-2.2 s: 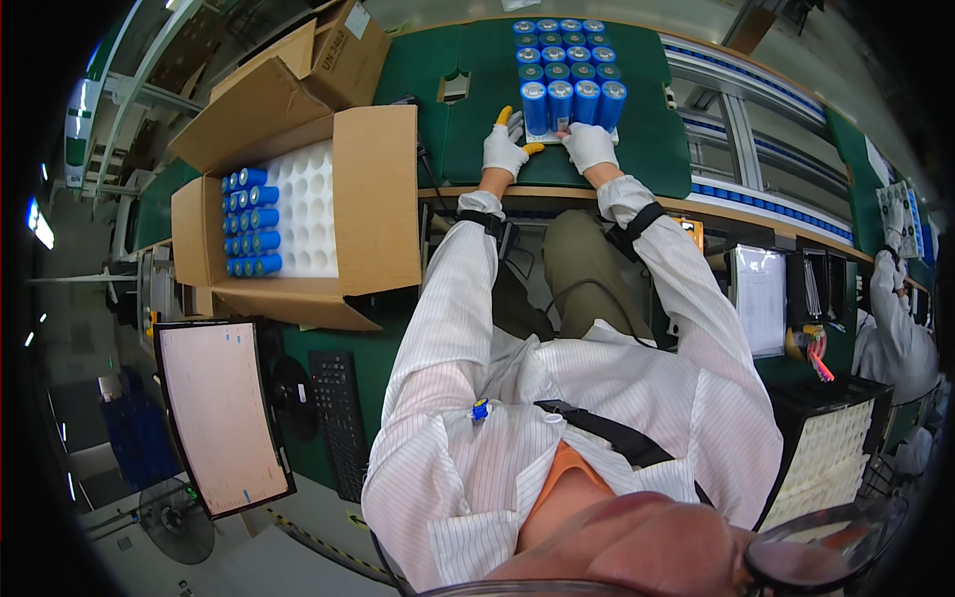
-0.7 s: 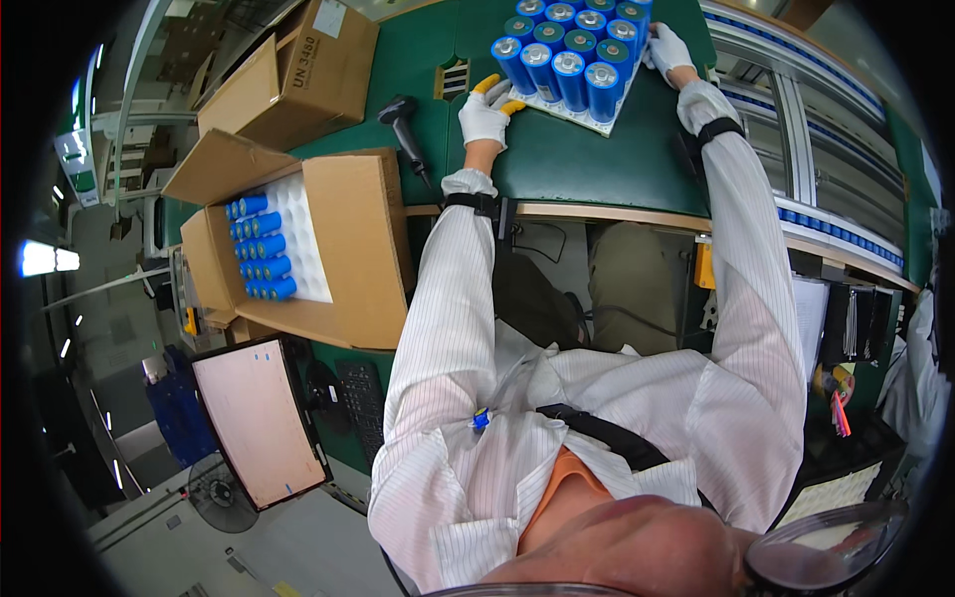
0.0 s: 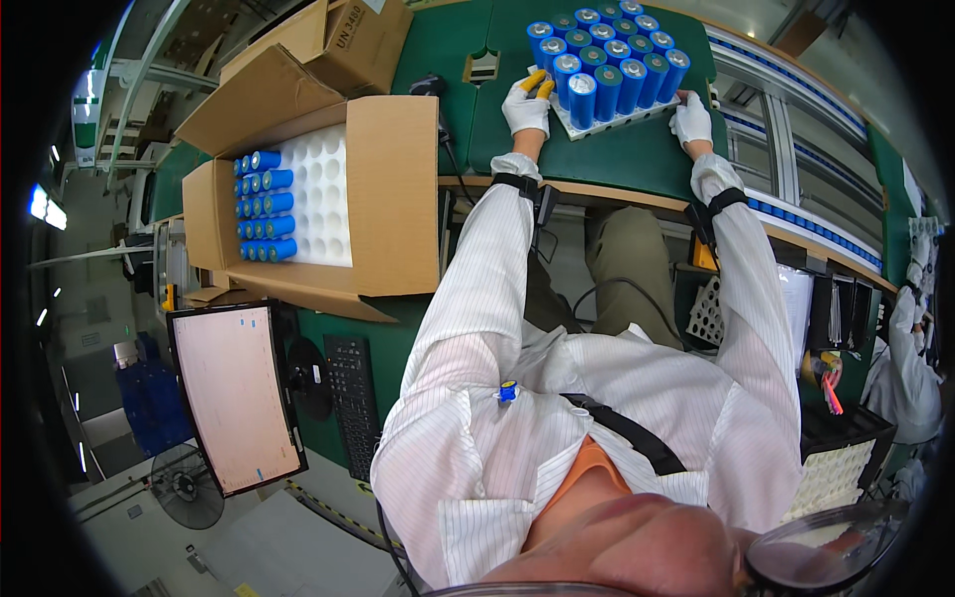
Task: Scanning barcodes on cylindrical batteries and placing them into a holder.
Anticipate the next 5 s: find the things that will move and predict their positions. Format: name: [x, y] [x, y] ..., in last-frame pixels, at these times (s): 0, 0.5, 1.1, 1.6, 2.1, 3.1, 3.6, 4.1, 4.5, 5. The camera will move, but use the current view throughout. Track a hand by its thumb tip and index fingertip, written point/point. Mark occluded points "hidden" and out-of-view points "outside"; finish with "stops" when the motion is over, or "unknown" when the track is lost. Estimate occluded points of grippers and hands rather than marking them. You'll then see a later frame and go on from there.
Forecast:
white holder filled with blue batteries: [606, 69] [606, 68] [607, 78] [604, 77] [605, 76] [592, 80] [585, 60] [588, 62] [591, 76] [592, 70]
left hand: [551, 85]/[539, 71] [565, 120]/[533, 95] [553, 119]/[531, 93] [551, 121]/[532, 97] [543, 93]/[525, 77] [565, 141]/[539, 100] [548, 117]/[531, 88] [548, 123]/[517, 95] [540, 126]/[526, 103] [524, 118]/[511, 103]
right hand: [680, 104]/[673, 94] [678, 102]/[671, 93] [683, 129]/[673, 112] [658, 58]/[650, 53] [681, 113]/[672, 97] [660, 73]/[651, 60] [641, 46]/[631, 37] [673, 93]/[665, 86] [670, 136]/[661, 125] [747, 243]/[751, 227]

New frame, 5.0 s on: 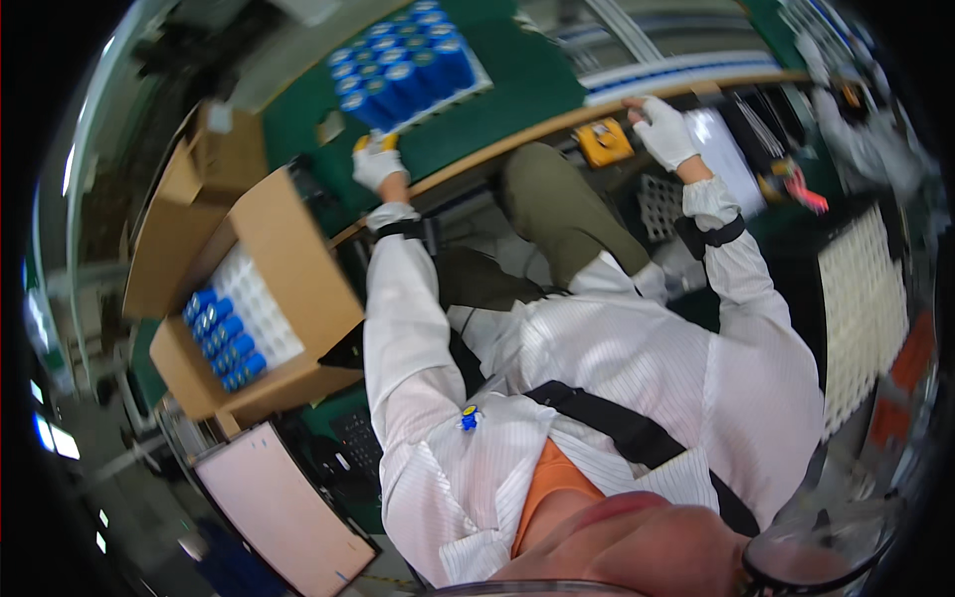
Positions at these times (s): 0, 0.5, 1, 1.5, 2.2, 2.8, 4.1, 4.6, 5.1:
printed sheet in clear sleeve: [725, 157] [710, 164] [716, 165] [638, 128] [604, 145] [574, 124] [496, 44] [500, 41] [493, 37]
left hand: [387, 145]/[370, 140] [387, 145]/[358, 140] [573, 162]/[573, 135] [596, 148]/[600, 154] [586, 167]/[578, 164] [560, 150]/[556, 147] [403, 152]/[379, 152] [393, 150]/[380, 151] [382, 140]/[378, 140]
right hand: [631, 119]/[627, 104] [698, 217]/[716, 201] [701, 207]/[703, 209] [660, 215]/[651, 187] [809, 398]/[770, 366] [640, 121]/[647, 88] [517, 75]/[523, 56] [479, 95]/[487, 81] [480, 76]/[484, 60]

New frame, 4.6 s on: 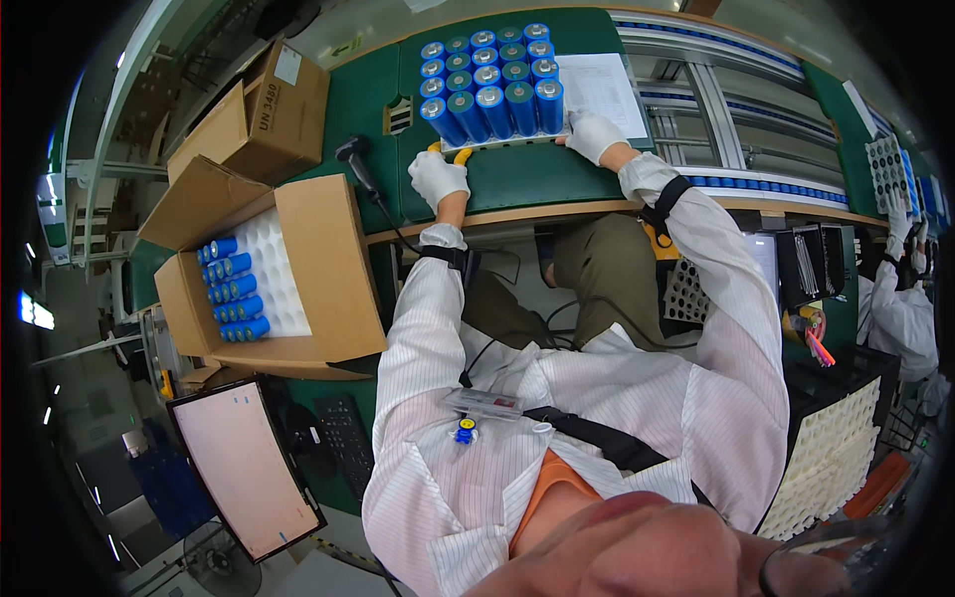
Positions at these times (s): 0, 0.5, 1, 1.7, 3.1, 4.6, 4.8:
white holder filled with blue batteries: [491, 90] [488, 78] [487, 56] stops
taped UN 3480 cardboard box: [257, 116] [257, 116] [257, 116] [257, 116] [257, 116] [280, 139] [269, 145]
left hand: [454, 163]/[442, 159] [446, 148]/[442, 146] [448, 149]/[444, 147] [367, 311]/[342, 300] [334, 298]/[312, 308] [340, 311]/[330, 316] [340, 312]/[330, 317]
right hand: [557, 139]/[569, 125] [565, 120]/[574, 103] [610, 120]/[612, 106] [662, 233]/[676, 232] [367, 108]/[370, 94] [378, 47]/[376, 58] [352, 59]/[349, 67]

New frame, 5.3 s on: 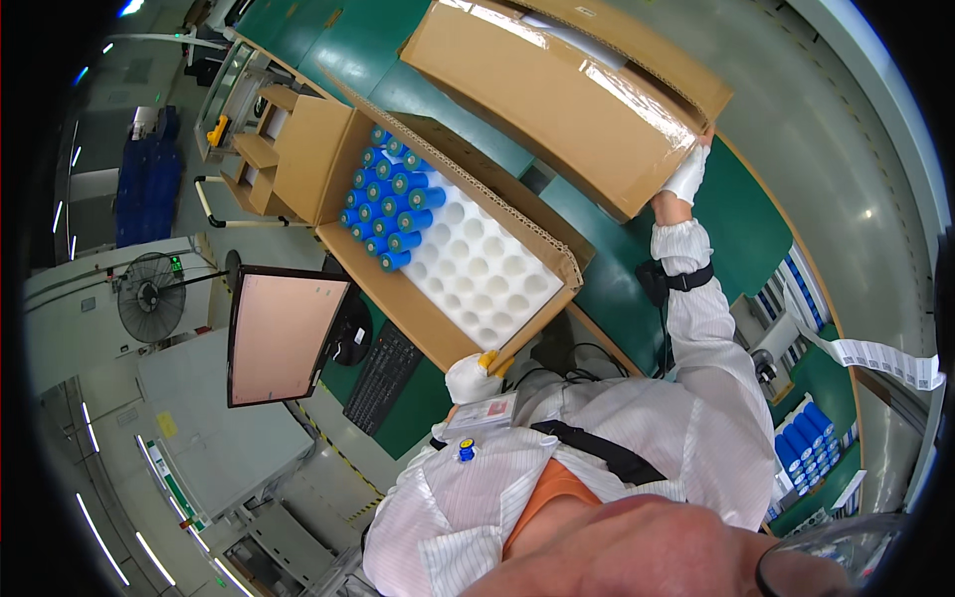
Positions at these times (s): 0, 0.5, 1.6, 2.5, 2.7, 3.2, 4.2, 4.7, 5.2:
taped UN 3480 cardboard box: [567, 93] [563, 101] [504, 71] [466, 46] [461, 54] [487, 75] [557, 100] [507, 58] [484, 41]
right hand: [705, 135]/[704, 122] [711, 136]/[692, 118] [626, 63]/[630, 50] [536, 68]/[567, 58] [540, 68]/[568, 56] [609, 89]/[622, 81] [668, 115]/[656, 97] [590, 87]/[613, 73] [546, 74]/[574, 63]

